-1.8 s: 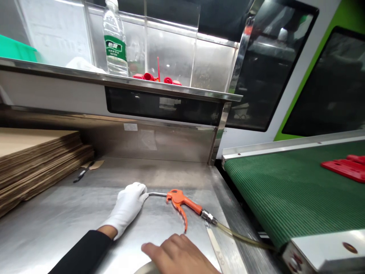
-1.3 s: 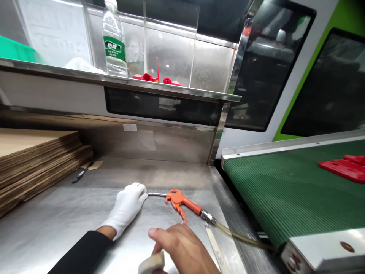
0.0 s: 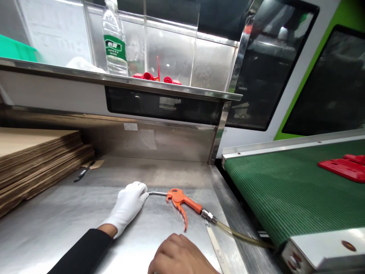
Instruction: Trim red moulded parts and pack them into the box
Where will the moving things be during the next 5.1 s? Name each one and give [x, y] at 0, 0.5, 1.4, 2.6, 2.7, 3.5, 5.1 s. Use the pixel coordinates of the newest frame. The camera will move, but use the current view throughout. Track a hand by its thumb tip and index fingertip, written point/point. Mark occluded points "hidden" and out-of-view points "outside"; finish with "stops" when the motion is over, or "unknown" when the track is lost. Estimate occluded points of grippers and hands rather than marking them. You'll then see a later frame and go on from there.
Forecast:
beige sanding pad: hidden [145, 268] [157, 270] [160, 273] [164, 271] [152, 271] hidden
red moulded housing with wide socket: [342, 169] [342, 169] [342, 169] [342, 169] [342, 169] [342, 169] [312, 168]
red moulded housing with narrow tip: [356, 159] [356, 159] [356, 159] [356, 159] [356, 159] [356, 159] [327, 154]
right hand: outside/[150, 271] outside/[157, 263] outside/[160, 256] outside/[159, 267] outside/[158, 265] outside/[159, 266] [313, 160]/[327, 157]

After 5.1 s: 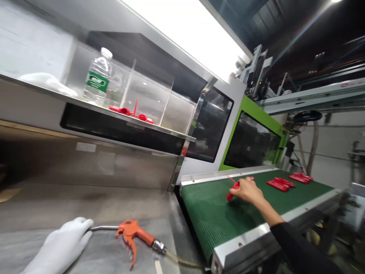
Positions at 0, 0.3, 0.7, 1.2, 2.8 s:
red moulded housing with wide socket: [232, 194] [183, 209] outside [83, 265] [90, 243]
red moulded housing with narrow tip: [238, 184] [186, 179] [134, 219] [143, 244] [148, 234]
red plastic sprue runner: [232, 180] [171, 190] [109, 236] [123, 240] [128, 228]
left hand: [89, 227]/[91, 232] [113, 227]/[119, 226] [87, 241]/[98, 225] [82, 251]/[96, 240] [83, 252]/[94, 242]
right hand: [232, 188]/[237, 186] [179, 213]/[181, 198] [152, 232]/[150, 224] [150, 232]/[142, 232] [158, 227]/[146, 236]

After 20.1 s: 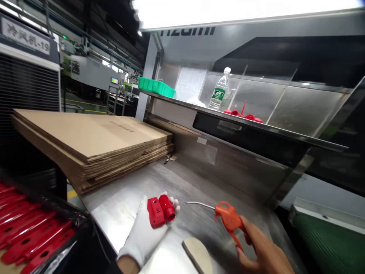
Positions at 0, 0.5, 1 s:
orange air blow gun: [230, 218] [226, 224] [222, 219]
red moulded housing with wide socket: [166, 219] [158, 204] [163, 206]
right hand: [243, 247]/[238, 219] [240, 251]/[235, 222] [236, 250]/[230, 220]

